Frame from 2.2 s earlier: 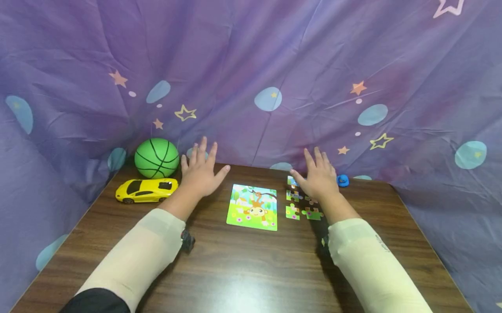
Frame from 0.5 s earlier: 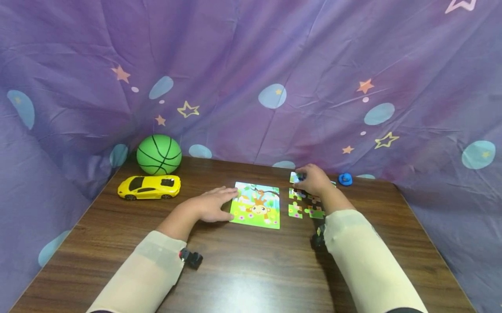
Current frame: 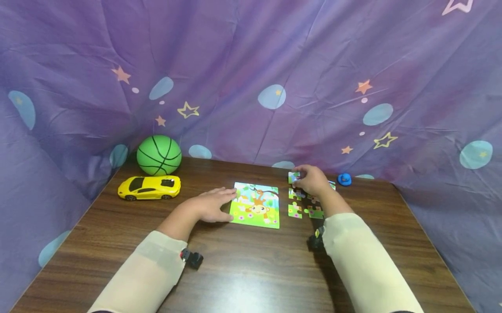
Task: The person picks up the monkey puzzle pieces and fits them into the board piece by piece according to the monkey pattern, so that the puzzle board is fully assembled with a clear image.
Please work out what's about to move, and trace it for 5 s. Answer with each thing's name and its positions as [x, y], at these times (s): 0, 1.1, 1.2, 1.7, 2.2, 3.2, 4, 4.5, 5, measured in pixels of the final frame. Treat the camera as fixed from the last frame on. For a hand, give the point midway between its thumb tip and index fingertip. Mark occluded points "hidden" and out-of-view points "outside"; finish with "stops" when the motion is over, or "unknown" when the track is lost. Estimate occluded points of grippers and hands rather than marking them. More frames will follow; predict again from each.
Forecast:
pale blue and green corner puzzle piece: [294, 177] [254, 181] [249, 183] [244, 188] stops
right hand: [298, 176] [259, 180] [256, 181] [250, 188] [250, 189] [249, 190] [261, 179] [298, 170] [317, 171]

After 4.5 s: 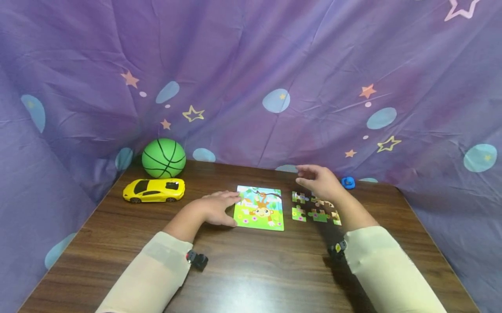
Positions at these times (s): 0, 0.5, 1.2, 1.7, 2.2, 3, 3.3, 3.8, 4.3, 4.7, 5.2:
blue edge puzzle piece with branch: [315, 185] [315, 185] [315, 183] [316, 182] [314, 179] [284, 183] [275, 186] [263, 192] [259, 193] stops
right hand: [302, 173] [321, 175] [323, 181] [322, 181] [319, 176] [291, 179] [282, 183] [270, 189] [267, 193] stops

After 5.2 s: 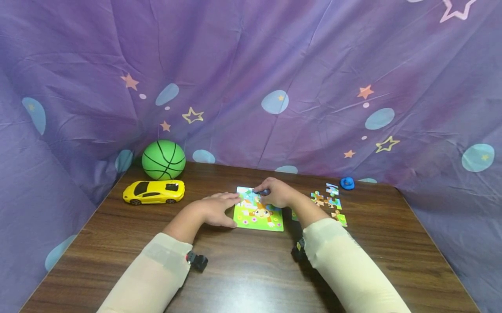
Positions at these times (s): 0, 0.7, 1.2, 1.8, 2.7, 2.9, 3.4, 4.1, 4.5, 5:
right hand: [264, 195] [264, 195] [264, 195] [264, 195] [262, 196] [262, 197] [262, 197] [261, 195] [262, 194] [284, 181]

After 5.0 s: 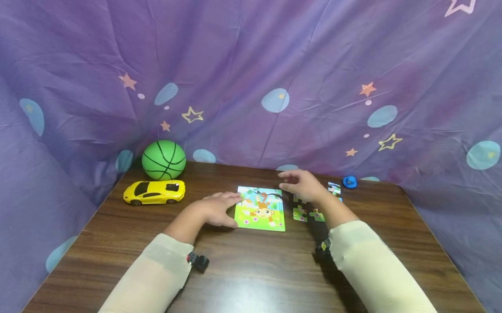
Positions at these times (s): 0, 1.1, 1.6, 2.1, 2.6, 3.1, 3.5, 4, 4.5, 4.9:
blue corner puzzle piece with branch: [334, 188] [334, 188] [334, 186] [332, 185] [311, 182] [287, 192] [277, 193] [274, 195] stops
right hand: [286, 180] [340, 186] [337, 185] [335, 182] [316, 178] [292, 187] [283, 191] [280, 194] [279, 196] [277, 197]

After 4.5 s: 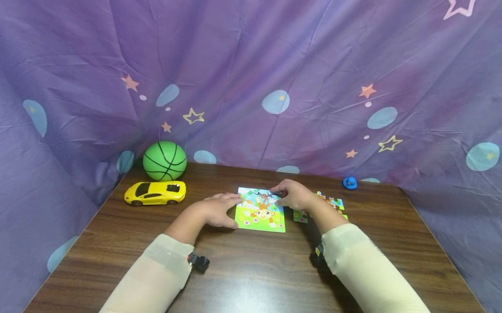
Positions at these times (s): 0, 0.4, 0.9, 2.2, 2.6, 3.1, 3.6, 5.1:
green and white edge puzzle piece: [301, 198] [301, 198] [301, 198] [301, 198] [300, 198] [301, 198] [298, 194] [248, 198]
right hand: [279, 197] [278, 198] [278, 197] [307, 192] [308, 195] [307, 195] [303, 189] [255, 193]

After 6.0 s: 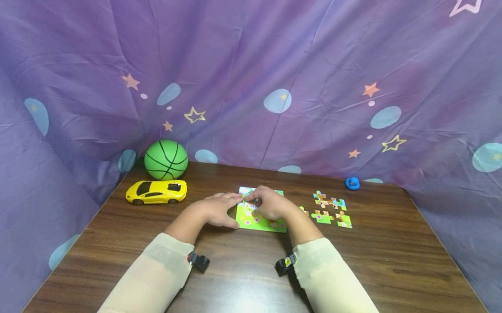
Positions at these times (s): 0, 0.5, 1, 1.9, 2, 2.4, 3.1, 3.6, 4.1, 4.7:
right hand: [256, 207] [256, 206] [255, 205] [262, 199] [266, 196] [297, 193] [326, 190] stops

